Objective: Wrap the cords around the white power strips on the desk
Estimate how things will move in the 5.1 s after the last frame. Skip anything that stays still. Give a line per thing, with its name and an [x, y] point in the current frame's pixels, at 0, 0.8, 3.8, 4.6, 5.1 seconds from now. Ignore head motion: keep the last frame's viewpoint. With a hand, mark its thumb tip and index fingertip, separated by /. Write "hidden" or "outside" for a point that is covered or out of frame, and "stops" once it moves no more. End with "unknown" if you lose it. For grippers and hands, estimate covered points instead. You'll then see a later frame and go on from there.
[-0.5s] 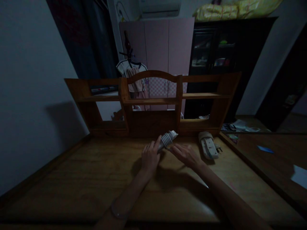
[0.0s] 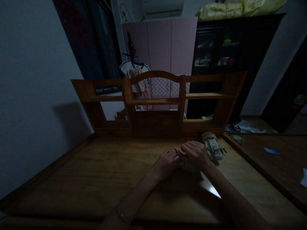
white power strip with gray cord: [184, 164] [183, 148] [191, 147] [193, 148] [192, 150]
left hand: [177, 162]/[183, 159] [183, 161]/[173, 142] [196, 145]/[184, 138] [195, 145]/[191, 135] [194, 143]/[190, 133]
right hand: [178, 150]/[184, 153] [184, 143]/[184, 147] [197, 140]/[198, 137] [195, 138]/[197, 131] [202, 139]/[201, 135]

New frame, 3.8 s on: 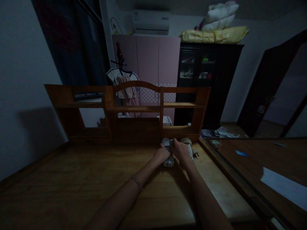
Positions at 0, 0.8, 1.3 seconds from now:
left hand: [171, 150]/[162, 144] [171, 151]/[168, 141] [170, 149]/[167, 140]

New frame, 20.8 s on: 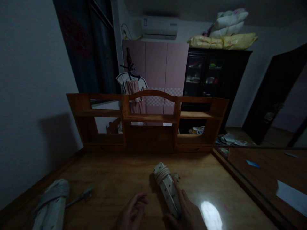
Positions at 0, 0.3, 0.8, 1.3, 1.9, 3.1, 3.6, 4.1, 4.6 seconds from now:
left hand: [145, 202]/[147, 196] [157, 187]/[160, 177] [157, 196]/[164, 179] [156, 196]/[162, 177] [155, 195]/[160, 178] [153, 191]/[160, 178] [153, 194]/[160, 178] [153, 195]/[160, 178] [166, 196]/[159, 179]
right hand: [173, 215]/[175, 181] [172, 215]/[178, 179] [172, 213]/[176, 180] [173, 211]/[175, 182] [173, 209]/[175, 182] stops

